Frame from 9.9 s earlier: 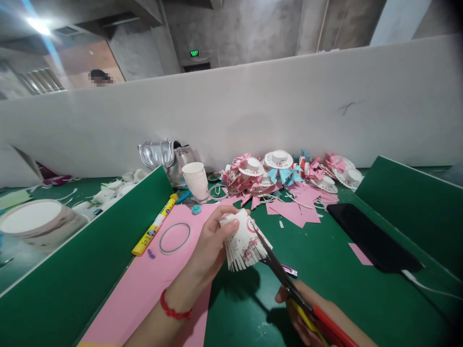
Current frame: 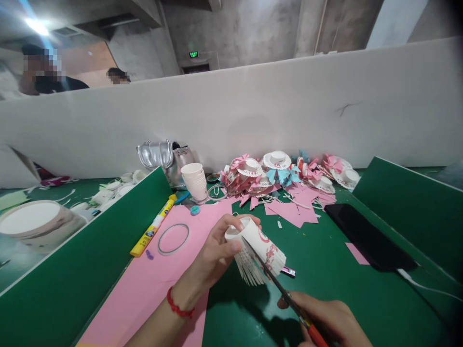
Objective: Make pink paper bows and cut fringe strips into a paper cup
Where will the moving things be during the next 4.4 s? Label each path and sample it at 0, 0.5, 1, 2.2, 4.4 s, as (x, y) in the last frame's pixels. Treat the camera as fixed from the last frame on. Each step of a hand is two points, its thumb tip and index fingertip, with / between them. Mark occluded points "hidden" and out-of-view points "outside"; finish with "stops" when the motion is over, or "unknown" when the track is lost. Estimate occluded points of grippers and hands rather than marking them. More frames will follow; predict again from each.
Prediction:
fringed white paper cup with red print: (255, 251) (256, 251) (232, 234) (243, 242) (251, 248)
left hand: (243, 244)/(241, 233) (244, 243)/(242, 232) (224, 223)/(220, 212) (239, 223)/(236, 215) (240, 225)/(243, 219)

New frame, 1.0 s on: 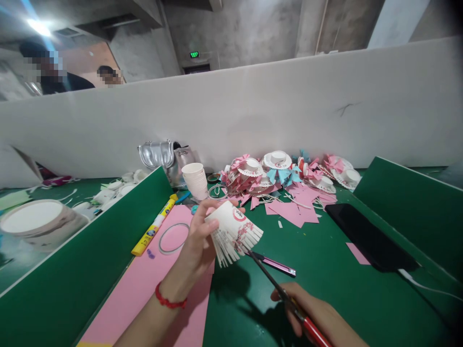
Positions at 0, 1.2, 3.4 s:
fringed white paper cup with red print: (233, 233) (244, 240) (252, 247)
left hand: (225, 222)/(222, 211) (240, 221)/(237, 215) (241, 224)/(244, 218)
right hand: (282, 328)/(271, 310) (286, 319)/(268, 316) (299, 326)/(273, 304)

